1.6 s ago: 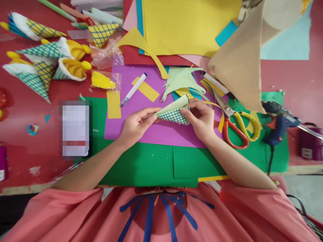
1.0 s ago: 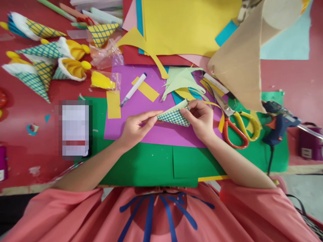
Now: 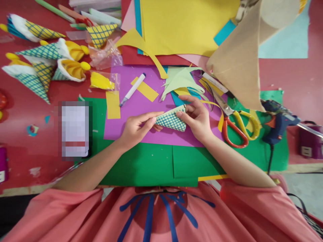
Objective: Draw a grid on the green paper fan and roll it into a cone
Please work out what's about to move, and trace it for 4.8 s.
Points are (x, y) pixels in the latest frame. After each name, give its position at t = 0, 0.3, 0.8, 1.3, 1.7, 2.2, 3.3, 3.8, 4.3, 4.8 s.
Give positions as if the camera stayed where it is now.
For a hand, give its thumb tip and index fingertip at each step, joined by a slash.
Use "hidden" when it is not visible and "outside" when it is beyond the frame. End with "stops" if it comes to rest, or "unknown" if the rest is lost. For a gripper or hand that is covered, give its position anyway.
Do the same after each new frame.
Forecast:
green paper cone with blue grid: (172, 119) (170, 120) (167, 122) (165, 123) (164, 124) (164, 119) (166, 121) (167, 122) (169, 124) (175, 129)
left hand: (156, 119)/(162, 112) (155, 118)/(159, 111) (157, 119)/(159, 112) (155, 116)/(157, 112) (156, 117)/(157, 115) (154, 113)/(154, 111) (149, 111)/(156, 110) (152, 112)/(157, 109) (154, 115)/(157, 113) (155, 124)/(160, 120)
right hand: (176, 112)/(180, 100) (175, 114)/(179, 111) (173, 117)/(178, 116) (172, 119)/(169, 115) (172, 120)/(166, 116) (174, 118)/(169, 112) (172, 120)/(164, 111) (173, 119)/(165, 110) (173, 119)/(167, 114) (174, 120)/(170, 118)

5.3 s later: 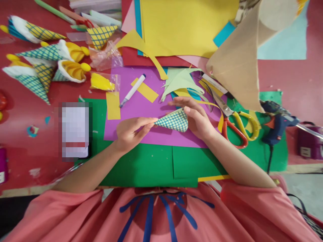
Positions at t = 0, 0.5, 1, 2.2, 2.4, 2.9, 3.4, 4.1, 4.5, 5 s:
green paper cone with blue grid: (175, 120) (174, 119) (176, 120) (175, 114) (175, 114) (173, 113) (171, 117) (173, 113) (172, 114) (173, 117)
left hand: (150, 125)/(156, 119) (155, 132)/(162, 128) (161, 140)/(168, 137) (157, 123)/(157, 116) (155, 122)/(155, 118) (151, 114)/(148, 111) (149, 112)/(145, 111) (148, 114)/(148, 111) (150, 118)/(152, 115) (157, 129)/(161, 123)
right hand: (182, 108)/(173, 101) (178, 111)/(174, 115) (179, 110)/(170, 109) (185, 108)/(180, 114) (184, 108)/(179, 114) (183, 111)/(178, 118) (180, 123)/(178, 130) (183, 112)/(178, 118) (182, 110)/(183, 120) (180, 112)/(179, 117)

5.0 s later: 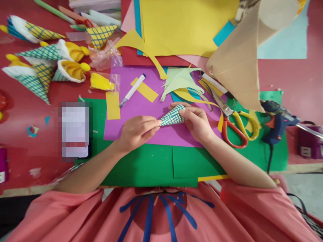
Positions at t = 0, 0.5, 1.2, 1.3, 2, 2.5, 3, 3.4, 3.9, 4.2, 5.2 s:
left hand: (157, 129)/(161, 123) (155, 128)/(161, 124) (155, 127)/(156, 118) (157, 128)/(155, 113) (152, 117)/(156, 109) (148, 114)/(156, 107) (146, 113)/(155, 109) (145, 113)/(156, 109) (143, 115)/(153, 111) (144, 114)/(153, 109) (157, 132)/(164, 130)
right hand: (180, 112)/(179, 117) (180, 112)/(178, 116) (182, 109)/(180, 112) (182, 109)/(180, 115) (181, 113)/(177, 120) (181, 120)/(175, 123) (177, 129)/(176, 132) (177, 129)/(176, 134) (179, 128)/(176, 134) (181, 122)/(176, 125) (179, 112)/(174, 112)

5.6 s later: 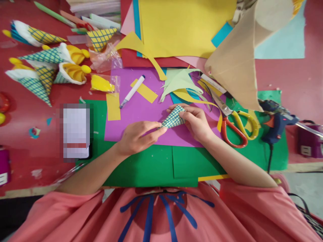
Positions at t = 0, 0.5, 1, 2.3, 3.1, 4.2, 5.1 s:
left hand: (156, 134)/(165, 129) (156, 134)/(168, 129) (157, 137)/(170, 135) (155, 134)/(162, 132) (159, 136)/(168, 134) (159, 136)/(171, 133) (156, 133)/(160, 133)
right hand: (179, 113)/(173, 113) (179, 112)/(174, 113) (179, 111)/(174, 113) (181, 110)/(177, 114) (180, 111)/(173, 113) (181, 109)/(178, 116) (185, 105)/(185, 115)

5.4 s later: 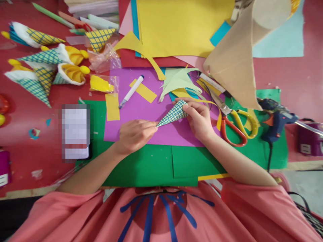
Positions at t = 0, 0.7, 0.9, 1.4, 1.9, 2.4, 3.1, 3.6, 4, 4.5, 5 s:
green paper cone with blue grid: (174, 114) (174, 113) (174, 111) (174, 112) (174, 113) (173, 113) (174, 117) (174, 121) (173, 121) (172, 114) (167, 116)
left hand: (154, 131)/(158, 130) (153, 125)/(154, 121) (151, 119)/(151, 115) (152, 117)/(150, 114) (149, 115)/(148, 112) (147, 116)/(148, 111) (155, 133)/(163, 132) (161, 141)/(168, 139) (162, 140)/(172, 137) (155, 128)/(162, 114) (155, 122)/(158, 111)
right hand: (183, 105)/(182, 114) (184, 105)/(180, 111) (185, 107)/(180, 112) (185, 111)/(181, 112) (186, 113)/(180, 118) (185, 109)/(180, 109) (180, 110)/(179, 116) (178, 113)/(179, 121) (177, 113)/(177, 120) (181, 109)/(176, 113) (177, 113)/(173, 118)

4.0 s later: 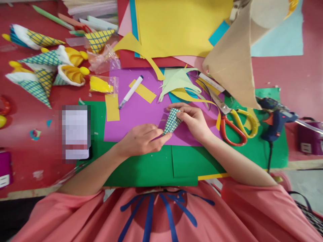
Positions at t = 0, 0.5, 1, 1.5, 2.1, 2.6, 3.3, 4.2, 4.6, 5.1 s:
green paper cone with blue grid: (173, 121) (171, 114) (167, 116) (169, 118) (169, 120) (171, 115) (171, 114) (171, 114) (172, 113) (173, 112)
left hand: (161, 140)/(171, 137) (155, 128)/(161, 114) (155, 122)/(157, 112) (156, 129)/(162, 120) (158, 135)/(166, 129) (157, 127)/(157, 117) (152, 122)/(154, 116) (155, 124)/(156, 116) (153, 122)/(155, 116) (152, 124)/(154, 119)
right hand: (176, 113)/(176, 120) (180, 109)/(176, 113) (176, 113)/(172, 118) (176, 113)/(174, 118) (171, 117)/(168, 120) (176, 113)/(173, 115) (175, 111)/(173, 115) (175, 114)/(171, 117) (176, 112)/(173, 116) (178, 110)/(175, 113)

